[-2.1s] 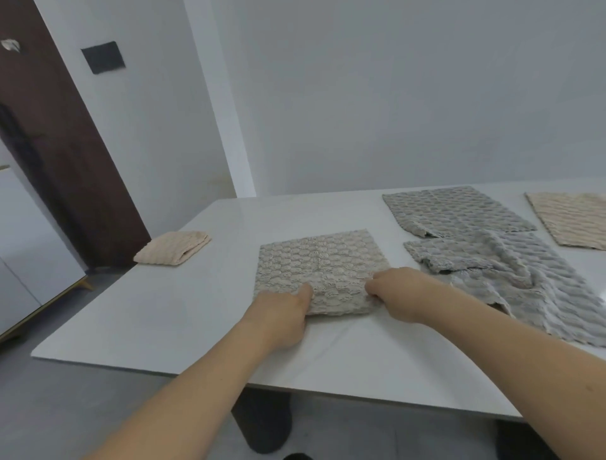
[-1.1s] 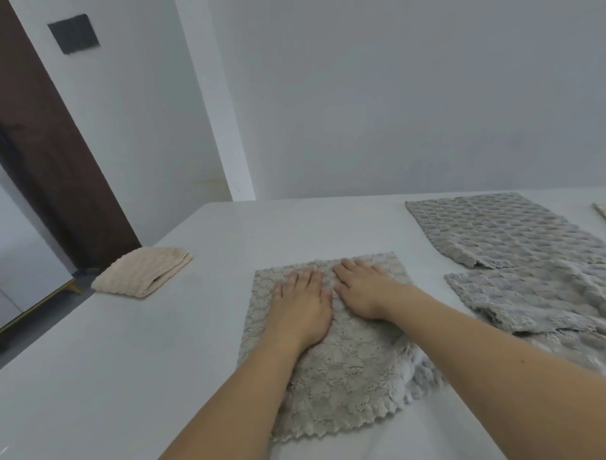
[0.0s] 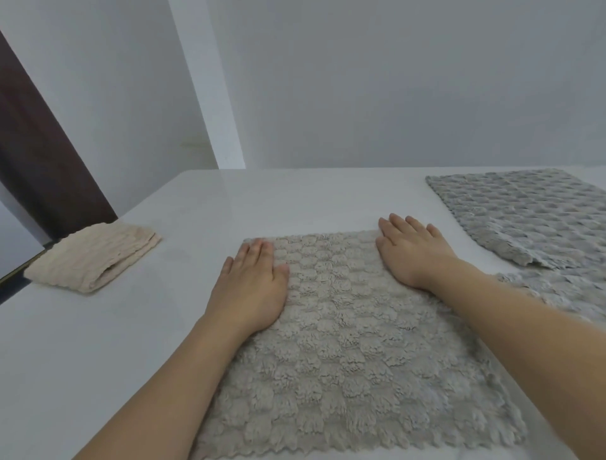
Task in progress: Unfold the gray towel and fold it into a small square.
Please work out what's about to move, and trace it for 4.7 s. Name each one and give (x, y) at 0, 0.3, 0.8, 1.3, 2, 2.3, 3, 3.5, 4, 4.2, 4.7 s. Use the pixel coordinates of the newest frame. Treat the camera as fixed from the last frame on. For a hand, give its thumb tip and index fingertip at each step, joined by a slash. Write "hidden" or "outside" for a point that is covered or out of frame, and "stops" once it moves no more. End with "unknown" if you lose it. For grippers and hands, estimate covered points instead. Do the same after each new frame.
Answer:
left hand: (279, 260)/(266, 236) (281, 260)/(267, 234) (282, 257)/(266, 233) (315, 282)/(302, 251) (294, 298)/(286, 261) (325, 339)/(313, 292) (265, 303)/(258, 268) (318, 248)/(312, 226) (271, 253)/(262, 232) (270, 254)/(261, 232) (318, 281)/(309, 249)
right hand: (382, 234)/(382, 214) (381, 233)/(381, 214) (360, 229)/(365, 208) (363, 271)/(369, 245) (385, 285)/(388, 247) (360, 327)/(361, 283) (399, 273)/(398, 244) (338, 249)/(337, 226) (378, 249)/(374, 225) (379, 250)/(378, 224) (346, 276)/(343, 245)

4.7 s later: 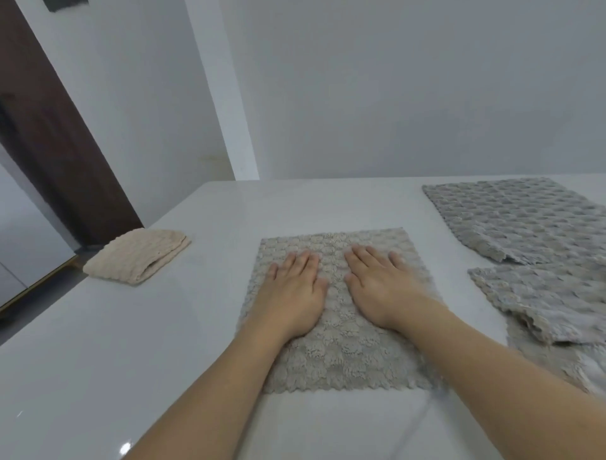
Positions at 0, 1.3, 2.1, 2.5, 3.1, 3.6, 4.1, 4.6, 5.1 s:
gray textured towel: (337, 298) (337, 298) (337, 298) (339, 336) (356, 347) (348, 326) (344, 329) (346, 316) (347, 317)
left hand: (324, 274)/(317, 249) (322, 314)/(312, 279) (308, 384)/(307, 369) (290, 421)/(295, 431) (281, 306)/(271, 321) (290, 286)/(280, 295) (275, 280)/(270, 288) (271, 273)/(269, 280) (244, 255)/(251, 257)
right hand: (347, 270)/(346, 246) (354, 312)/(355, 277) (374, 371)/(373, 338) (412, 422)/(414, 429) (420, 303)/(436, 319) (410, 276)/(415, 287) (407, 277)/(407, 279) (416, 259)/(406, 263) (359, 258)/(354, 248)

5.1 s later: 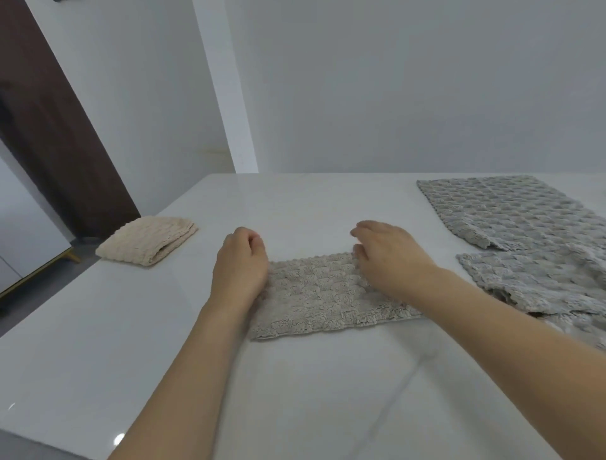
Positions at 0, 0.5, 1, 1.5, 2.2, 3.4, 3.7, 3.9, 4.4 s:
gray textured towel: (336, 291) (336, 291) (336, 291) (336, 291) (336, 291) (342, 295) (350, 301) (347, 306) (365, 305)
left hand: (253, 238)/(259, 241) (340, 280)/(329, 255) (295, 280)/(283, 258) (341, 276)/(330, 252) (285, 281)/(275, 258) (291, 289)/(280, 265) (332, 337)/(284, 306) (360, 378)/(305, 345) (328, 340)/(341, 329)
right hand: (359, 242)/(354, 233) (361, 267)/(359, 246) (411, 264)/(412, 240) (367, 274)/(364, 249) (403, 272)/(404, 247) (392, 274)/(387, 245) (378, 258)/(380, 225) (369, 256)/(383, 239) (367, 273)/(375, 248)

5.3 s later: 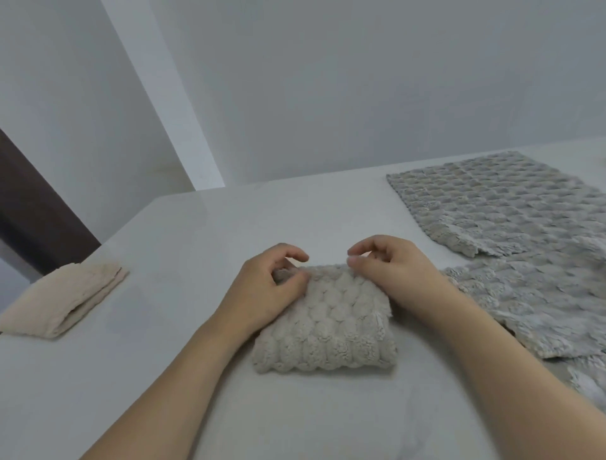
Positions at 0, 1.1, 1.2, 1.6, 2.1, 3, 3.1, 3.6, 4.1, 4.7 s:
left hand: (305, 270)/(310, 266) (309, 264)/(300, 264) (316, 264)/(305, 255) (296, 265)/(290, 259) (309, 310)/(296, 276) (301, 300)/(288, 293) (306, 312)/(303, 299) (291, 318)/(298, 302) (299, 313)/(308, 304) (282, 293)/(261, 316)
right hand: (346, 254)/(348, 261) (359, 269)/(356, 262) (346, 266)/(353, 273) (323, 268)/(350, 279) (332, 256)/(353, 265) stops

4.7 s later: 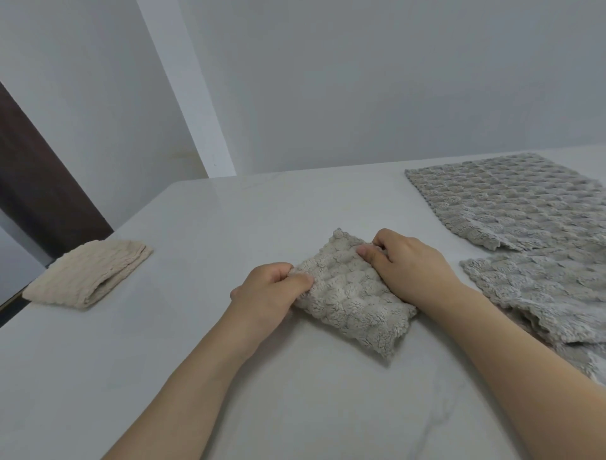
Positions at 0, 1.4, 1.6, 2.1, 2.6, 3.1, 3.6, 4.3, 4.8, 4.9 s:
gray textured towel: (353, 289) (346, 280) (346, 282) (349, 271) (346, 275) (349, 262) (336, 197) (344, 183) stops
left hand: (312, 274)/(288, 296) (345, 314)/(349, 313) (350, 300)/(350, 309) (357, 308)/(353, 287) (340, 309)/(324, 254) (302, 254)/(280, 234) (309, 191)/(312, 183) (335, 177)/(331, 167) stops
right hand: (360, 242)/(377, 254) (366, 236)/(381, 247) (366, 235)/(382, 246) (368, 234)/(383, 244) (373, 232)/(387, 242) (380, 215)/(388, 238) (367, 166)/(368, 170) (363, 173)/(359, 169) (364, 172)/(363, 173) (365, 173)/(362, 174)

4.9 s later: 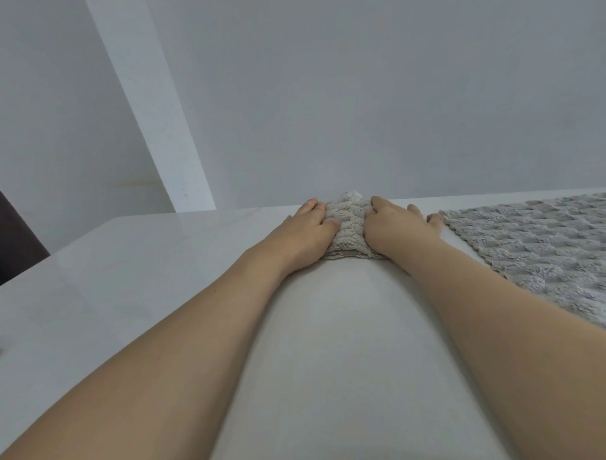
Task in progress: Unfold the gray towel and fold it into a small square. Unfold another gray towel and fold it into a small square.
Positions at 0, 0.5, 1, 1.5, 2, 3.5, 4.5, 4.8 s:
gray textured towel: (561, 248) (561, 248) (561, 248) (577, 299) (579, 176) hidden hidden hidden
left hand: (333, 219)/(323, 200) (332, 218)/(321, 202) (444, 203)/(438, 205) (473, 206)/(486, 196) unknown
right hand: (379, 214)/(374, 215) (381, 207)/(378, 211) (547, 206)/(535, 183) (562, 220)/(567, 215) unknown

